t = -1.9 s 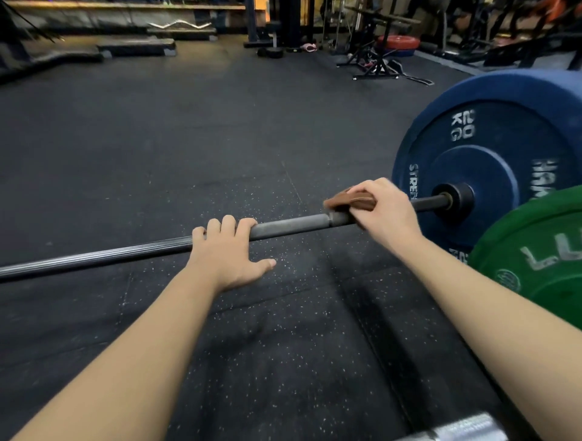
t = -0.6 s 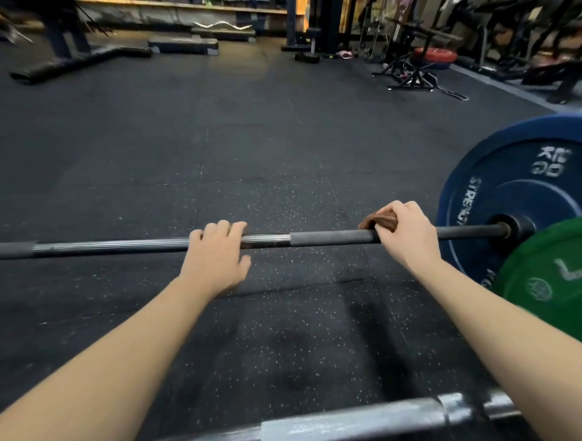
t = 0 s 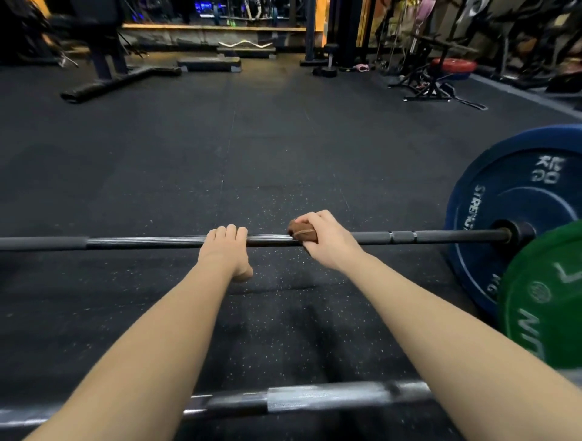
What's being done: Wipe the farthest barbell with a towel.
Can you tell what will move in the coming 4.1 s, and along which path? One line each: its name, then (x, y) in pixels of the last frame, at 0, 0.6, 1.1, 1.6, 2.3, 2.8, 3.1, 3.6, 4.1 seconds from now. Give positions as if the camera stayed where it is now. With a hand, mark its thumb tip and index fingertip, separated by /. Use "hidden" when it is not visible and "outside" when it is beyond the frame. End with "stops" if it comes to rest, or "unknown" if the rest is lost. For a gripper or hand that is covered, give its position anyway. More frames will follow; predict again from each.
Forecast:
brown towel: (303, 230) (327, 231) (363, 227) (285, 229) (229, 223) (264, 227) (263, 223) (207, 235) (230, 233)
barbell with blue plates: (193, 242) (208, 242) (198, 242) (195, 242) (196, 242) (205, 243) (210, 241) (199, 241) (202, 242)
left hand: (243, 261)/(242, 237) (240, 262)/(238, 234) (244, 266)/(240, 237) (237, 253)/(238, 236) (228, 252)/(232, 246) (201, 251)/(200, 233) (197, 258)/(202, 232) (188, 249)/(189, 238) (195, 258)/(197, 227)
right hand: (304, 238)/(296, 223) (333, 243)/(336, 226) (361, 230)/(366, 226) (284, 234)/(285, 226) (224, 228)/(228, 223) (264, 231)/(273, 224) (258, 225)/(274, 222) (209, 256)/(209, 226) (226, 251)/(239, 226)

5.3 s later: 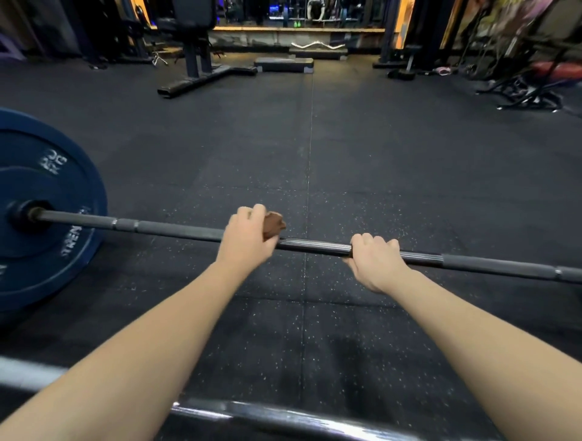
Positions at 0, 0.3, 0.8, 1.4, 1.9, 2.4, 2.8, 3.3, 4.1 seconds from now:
brown towel: (272, 225) (352, 245) (235, 224) (346, 247) (222, 218) (305, 240) (232, 231) (234, 229) (175, 216)
left hand: (274, 238)/(261, 220) (342, 265)/(346, 239) (231, 234)/(227, 220) (330, 268)/(340, 243) (215, 231)/(211, 212) (298, 256)/(300, 231) (220, 241)/(225, 216) (225, 243)/(226, 218) (167, 229)/(170, 207)
right hand: (344, 254)/(357, 247) (357, 259)/(355, 243) (346, 254)/(357, 248) (355, 258)/(355, 244) (350, 252)/(355, 247) (353, 253)/(357, 247) (351, 255)/(359, 248) (335, 254)/(353, 248) (281, 244)/(288, 245)

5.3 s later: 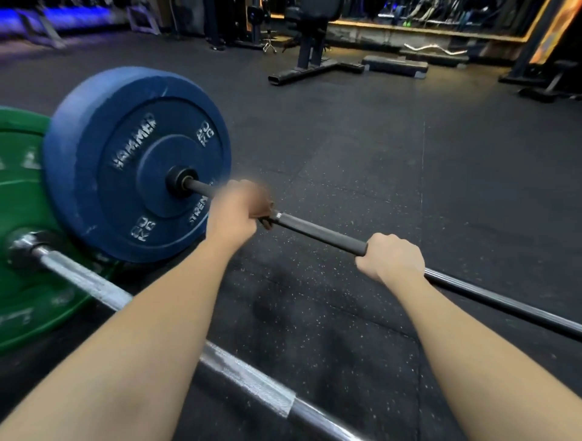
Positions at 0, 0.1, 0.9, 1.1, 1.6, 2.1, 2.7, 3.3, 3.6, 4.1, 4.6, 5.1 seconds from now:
brown towel: (259, 204) (257, 201) (312, 228) (270, 209) (300, 218) (236, 193) (267, 209) (217, 187) (222, 187) (295, 221) (256, 203) (340, 234)
barbell with blue plates: (468, 289) (466, 290) (470, 291) (466, 289) (464, 289) (466, 289) (458, 288) (460, 288) (458, 286) (466, 290) (466, 291) (491, 297)
left hand: (249, 217)/(252, 192) (246, 217)/(250, 193) (298, 241)/(319, 220) (263, 223)/(279, 210) (292, 235)/(310, 218) (231, 211)/(246, 197) (259, 227)/(279, 209) (208, 199)/(219, 183) (220, 206)/(226, 186) (285, 239)/(303, 219) (254, 222)/(261, 202) (334, 259)/(350, 237)
right hand: (365, 255)/(373, 256) (366, 255)/(373, 256) (367, 256)/(374, 257) (368, 256)/(375, 258) (368, 255)/(375, 257) (366, 256)/(373, 257) (367, 255)/(373, 256) (369, 255)/(375, 258) (370, 255)/(376, 259) (368, 256)/(374, 257) (370, 257)/(375, 261) (427, 286)/(446, 290)

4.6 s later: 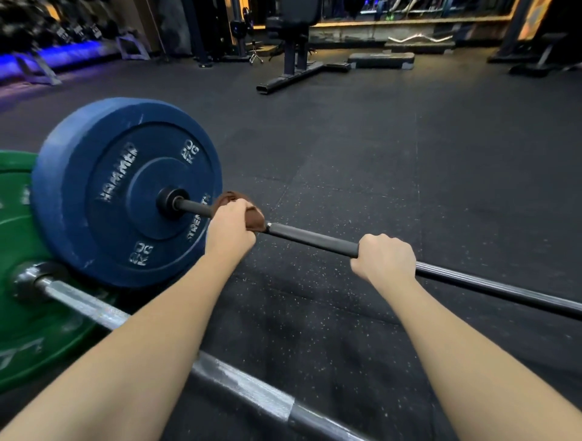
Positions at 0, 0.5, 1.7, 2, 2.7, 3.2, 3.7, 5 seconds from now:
brown towel: (247, 213) (331, 235) (332, 239) (346, 240) (477, 281) (461, 282) outside outside
barbell with blue plates: (462, 279) (488, 283) (501, 292) (500, 289) (498, 291) (511, 293) (515, 293) outside
left hand: (247, 231)/(252, 212) (328, 260)/(341, 237) (327, 264)/(342, 243) (343, 260)/(351, 240) (451, 308)/(491, 281) (443, 299)/(414, 230) (443, 263)/(417, 262) outside
right hand: (365, 255)/(369, 258) (424, 279)/(444, 280) (453, 283)/(457, 280) (487, 309)/(502, 285) (520, 309)/(541, 292) (457, 294)/(459, 254) outside outside

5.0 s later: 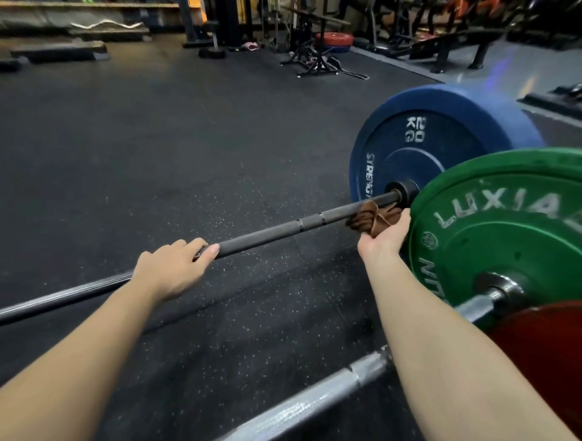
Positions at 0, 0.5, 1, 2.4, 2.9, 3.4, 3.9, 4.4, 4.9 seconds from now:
brown towel: (375, 219) (369, 221) (375, 222) (353, 228) (307, 248) (349, 232) (314, 240) (261, 264) (337, 233)
barbell with blue plates: (105, 286) (103, 285) (96, 288) (84, 292) (80, 293) (80, 293) (79, 292) stops
right hand: (404, 206)/(390, 206) (381, 212)/(375, 206) (384, 212)/(381, 208) (367, 216)/(365, 212) (317, 233)/(318, 230) (359, 219)/(358, 214) (325, 228)/(329, 224) (274, 248)/(274, 245) (345, 227)/(348, 223)

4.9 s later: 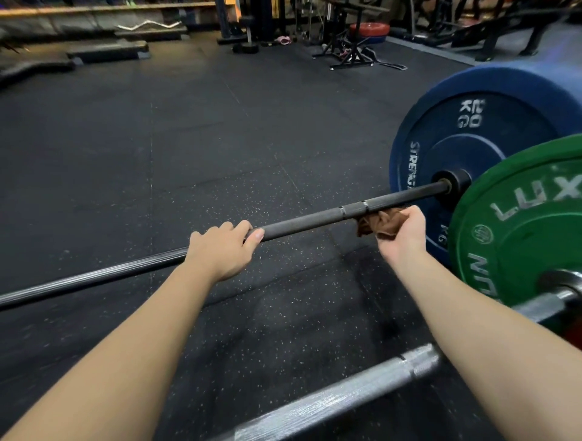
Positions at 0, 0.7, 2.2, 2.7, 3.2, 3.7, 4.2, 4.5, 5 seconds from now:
brown towel: (382, 223) (335, 235) (298, 244) (261, 264) (263, 264) (304, 245) (283, 252) (271, 258) (236, 268)
barbell with blue plates: (136, 267) (136, 267) (118, 271) (113, 272) (112, 273) (111, 273) (112, 273) (111, 273) (108, 274)
left hand: (257, 229)/(246, 239) (257, 228)/(245, 237) (203, 232)/(201, 247) (203, 234)/(201, 244) (202, 230)/(201, 248) (202, 228)/(195, 251) (201, 230)/(198, 250) (201, 233)/(190, 250) (111, 268)/(108, 272)
right hand: (391, 217)/(394, 213) (346, 224)/(327, 220) (304, 234)/(298, 227) (274, 246)/(277, 245) (275, 250)/(270, 249) (311, 235)/(308, 224) (293, 239)/(292, 233) (284, 247)/(287, 249) (248, 243)/(252, 246)

